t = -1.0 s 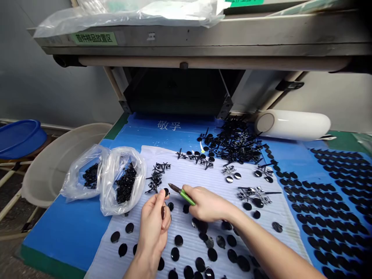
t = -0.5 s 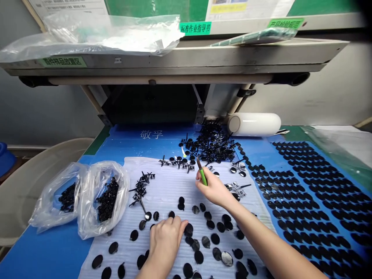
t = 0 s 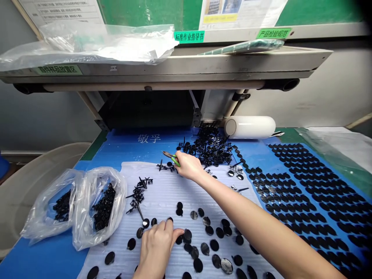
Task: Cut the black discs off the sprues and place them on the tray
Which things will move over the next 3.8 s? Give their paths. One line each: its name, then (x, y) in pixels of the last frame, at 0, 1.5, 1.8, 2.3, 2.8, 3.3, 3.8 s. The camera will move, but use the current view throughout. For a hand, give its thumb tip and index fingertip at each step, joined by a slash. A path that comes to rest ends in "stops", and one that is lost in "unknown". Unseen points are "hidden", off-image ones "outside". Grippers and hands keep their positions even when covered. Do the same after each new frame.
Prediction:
green-handled cutters: (173, 158) (202, 268) (204, 271) (203, 264) (192, 231) (183, 232) (186, 233)
black plastic sprue: (171, 166) (194, 247) (197, 251) (194, 248) (197, 239) (179, 211) (182, 212)
left hand: (180, 228)/(173, 234) (175, 223)/(177, 243) (179, 223)/(182, 244) (175, 221)/(179, 245) (175, 225)/(177, 238) (162, 218)/(162, 233) (163, 218)/(165, 235)
right hand: (173, 163)/(176, 160) outside/(183, 262) outside/(188, 273) (205, 271)/(197, 270) (197, 246)/(188, 237) (191, 243)/(181, 231) (194, 246)/(180, 230)

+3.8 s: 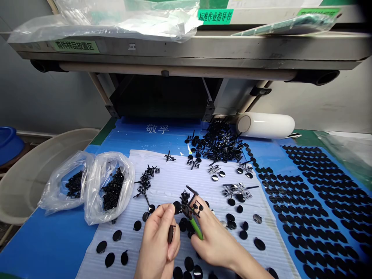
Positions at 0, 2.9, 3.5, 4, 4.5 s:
green-handled cutters: (193, 222) (240, 180) (260, 223) (265, 238) (268, 244)
black plastic sprue: (191, 201) hidden (163, 179) stops
black plastic sprue: (194, 162) (200, 166) (216, 209) (212, 226) (212, 230)
left hand: (173, 205)/(175, 221) (198, 160)/(204, 155) (201, 204)/(204, 213) (199, 208)/(199, 222) (200, 212)/(198, 225)
right hand: (201, 234)/(188, 218) (226, 182)/(225, 186) (238, 218)/(239, 217) (250, 248)/(244, 239) (251, 251)/(249, 244)

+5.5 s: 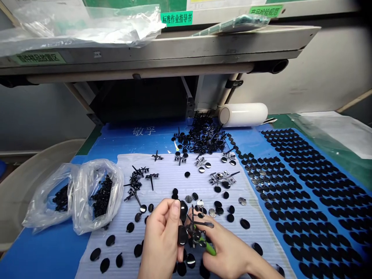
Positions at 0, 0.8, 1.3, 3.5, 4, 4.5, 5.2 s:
green-handled cutters: (206, 245) (187, 213) (183, 213) hidden (218, 184) (238, 208) (216, 204)
black plastic sprue: (195, 226) (180, 191) (174, 189) hidden hidden hidden hidden
black plastic sprue: (216, 178) (216, 178) (216, 178) (216, 178) (195, 175) (191, 198) (162, 206)
left hand: (179, 200)/(182, 222) (163, 196)/(164, 213) (159, 197)/(162, 211) (183, 172)/(174, 173) (199, 182)/(200, 184) (181, 193)/(179, 193) (164, 208)/(162, 206)
right hand: (211, 254)/(191, 245) (194, 224)/(184, 215) (192, 226)/(177, 212) unknown

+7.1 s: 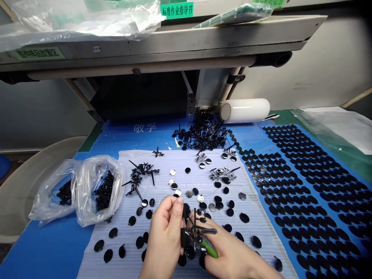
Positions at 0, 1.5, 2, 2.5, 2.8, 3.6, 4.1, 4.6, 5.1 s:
green-handled cutters: (206, 245) (175, 202) (168, 195) (170, 166) (242, 162) (251, 170) (229, 223) (224, 232) (225, 234)
black plastic sprue: (196, 229) (169, 183) (164, 179) (165, 166) stops
black plastic sprue: (229, 174) (229, 174) (229, 174) (229, 174) (229, 174) (209, 175) (204, 197) (211, 211) (214, 213)
left hand: (182, 198)/(182, 218) (149, 189)/(147, 207) (145, 187)/(142, 201) (156, 174)/(156, 185) (200, 176)/(195, 180) (209, 177)/(208, 180) (193, 176)/(195, 189) (201, 181)/(195, 200) (202, 185)/(196, 204)
right hand: (215, 257)/(186, 245) (183, 210)/(170, 201) (176, 201)/(166, 197) (177, 176)/(174, 172) (241, 177)/(233, 167) (243, 188)/(242, 171) (226, 229)/(212, 205) (232, 244)/(202, 213) (231, 243)/(213, 236)

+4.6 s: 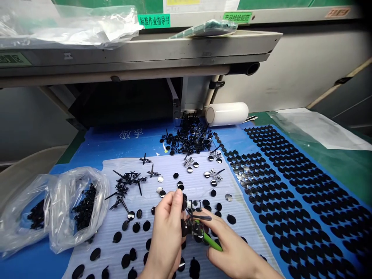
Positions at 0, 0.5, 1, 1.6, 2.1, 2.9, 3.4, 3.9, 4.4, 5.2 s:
green-handled cutters: (209, 239) (211, 241) (198, 220) (193, 217) (147, 198) (237, 170) (249, 179) (273, 197) (231, 222) (232, 223)
black plastic sprue: (195, 219) (197, 221) (192, 200) (187, 196) (135, 179) hidden hidden hidden hidden hidden
black plastic sprue: (214, 176) (214, 176) (214, 176) (214, 176) (214, 176) (218, 175) (224, 177) (217, 190) (220, 200) (222, 209)
left hand: (183, 189)/(178, 210) (185, 193)/(179, 213) (176, 193)/(172, 215) (173, 195)/(170, 216) (125, 193)/(122, 208) (210, 176)/(206, 185) (210, 171)/(211, 180) (213, 174)/(212, 187) (216, 179)/(215, 195) (216, 179)/(215, 197)
right hand: (217, 251)/(187, 221) (217, 250)/(199, 244) (205, 231)/(194, 217) (199, 225)/(190, 213) (157, 206)/(151, 200) (230, 172)/(230, 167) (240, 177)/(241, 177) (249, 202)/(251, 196) (237, 236)/(213, 210) (235, 232)/(215, 222)

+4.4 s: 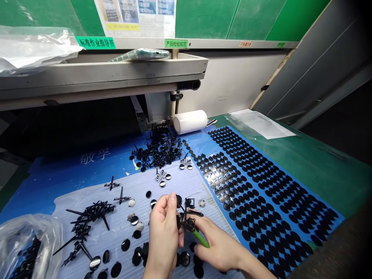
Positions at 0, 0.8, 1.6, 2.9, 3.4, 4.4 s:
green-handled cutters: (198, 234) (199, 235) (191, 219) (154, 174) (166, 170) (155, 173)
black plastic sprue: (188, 212) (191, 221) (188, 197) (126, 180) stops
black plastic sprue: (162, 177) (162, 177) (162, 177) hidden (162, 179) (151, 183)
left hand: (175, 194)/(177, 212) (176, 194)/(177, 214) (172, 201)/(174, 218) (131, 206)/(133, 218) (183, 200)/(180, 205) unknown
right hand: (204, 249)/(180, 226) (203, 244)/(184, 239) (196, 228)/(186, 216) (159, 181)/(156, 180) (161, 173)/(162, 169) (156, 174)/(152, 173)

